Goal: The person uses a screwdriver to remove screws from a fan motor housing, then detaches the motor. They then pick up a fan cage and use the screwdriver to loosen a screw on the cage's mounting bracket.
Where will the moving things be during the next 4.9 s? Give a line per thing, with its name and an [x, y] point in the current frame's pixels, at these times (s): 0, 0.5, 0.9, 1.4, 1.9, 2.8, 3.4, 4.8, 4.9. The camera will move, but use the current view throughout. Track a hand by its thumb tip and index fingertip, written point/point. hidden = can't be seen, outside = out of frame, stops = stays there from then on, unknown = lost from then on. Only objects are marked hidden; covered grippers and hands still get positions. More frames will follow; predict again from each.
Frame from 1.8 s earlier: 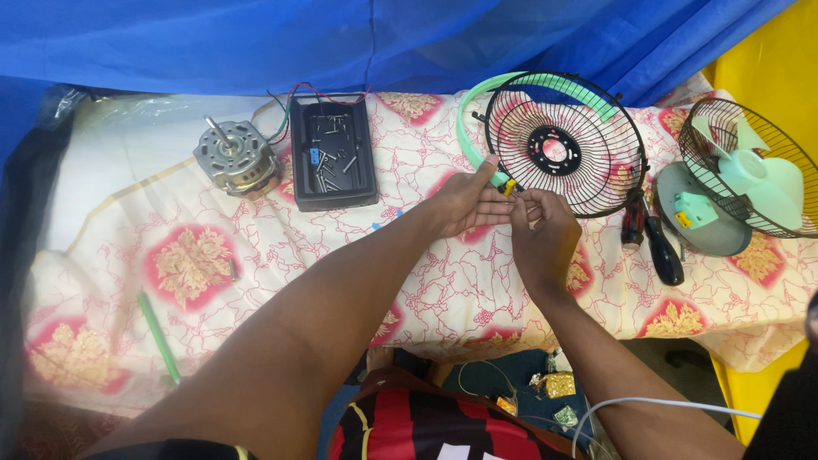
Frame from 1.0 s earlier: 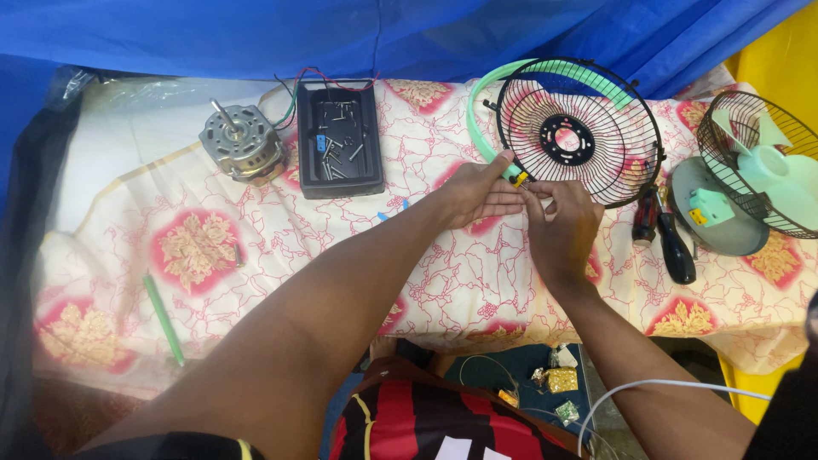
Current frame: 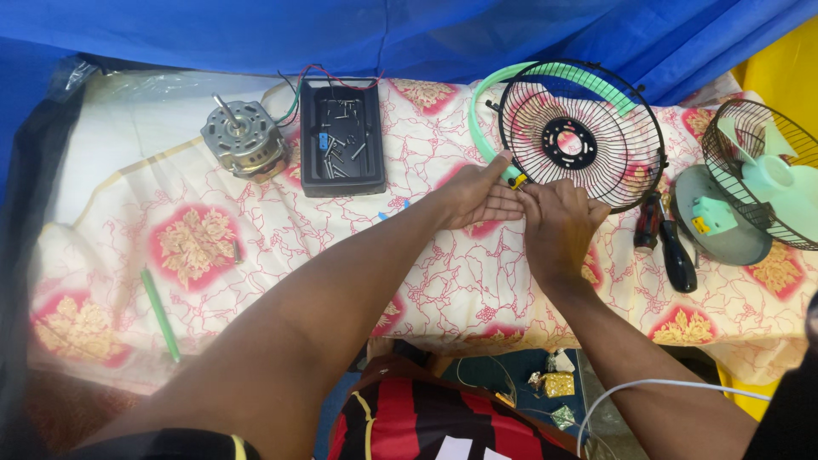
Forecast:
black wire fan cage with green bracket: [570, 142] [571, 138] [568, 139] [567, 137] [568, 135] [573, 138] [576, 139] [585, 140] [587, 140]
screwdriver with red and black handle: [651, 208] [651, 208] [651, 208] [651, 208] [651, 208] [654, 200] [607, 238] [596, 238] [592, 243]
left hand: [507, 150]/[520, 192] [507, 148]/[522, 191] [506, 146]/[518, 189] [510, 151]/[521, 182] [528, 169]/[518, 188] [524, 163]/[527, 184] [521, 161]/[523, 182] [524, 157]/[529, 176] [525, 159]/[531, 175]
right hand: [521, 196]/[526, 191] [521, 195]/[535, 184] [519, 195]/[527, 189] [518, 191]/[526, 184] [519, 193]/[529, 190] [646, 210]/[673, 207] [597, 248]/[605, 224] [589, 244]/[582, 240] [588, 244]/[577, 248]

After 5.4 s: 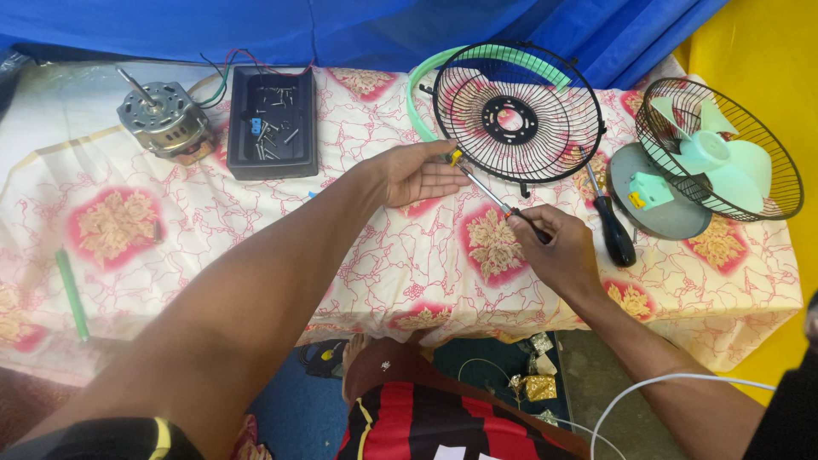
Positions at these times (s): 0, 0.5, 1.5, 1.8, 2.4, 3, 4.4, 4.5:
screwdriver with red and black handle: [518, 215] [513, 211] [504, 210] [498, 212] [501, 218] [505, 203] [510, 195] [513, 192]
left hand: [452, 143]/[456, 158] [453, 142]/[459, 157] [449, 140]/[459, 155] [450, 140]/[459, 156] [448, 139]/[458, 156] [446, 141]/[456, 153] [436, 131]/[452, 152] [435, 130]/[452, 151]
right hand: [513, 221]/[514, 226] [506, 223]/[513, 225] [494, 217]/[506, 226] [497, 203]/[496, 229] [505, 198]/[488, 230] [500, 207]/[509, 228] [506, 205]/[521, 193] [507, 202]/[517, 204]

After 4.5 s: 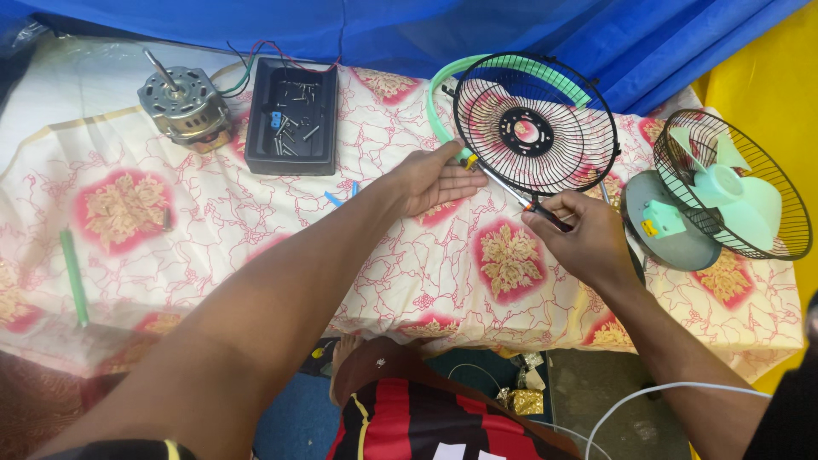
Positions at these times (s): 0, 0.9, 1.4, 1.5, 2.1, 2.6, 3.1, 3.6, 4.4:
screwdriver with red and black handle: [536, 207] [520, 216] [526, 206] [522, 206] [515, 213] [509, 213] [507, 220] [505, 214] [498, 224]
right hand: [526, 216]/[535, 218] [523, 197]/[500, 228] [512, 211]/[523, 205] [510, 211]/[520, 209] [500, 225]/[516, 213] [505, 228]/[508, 198] [503, 222]/[499, 211] [499, 218]/[505, 204] [495, 206]/[482, 227]

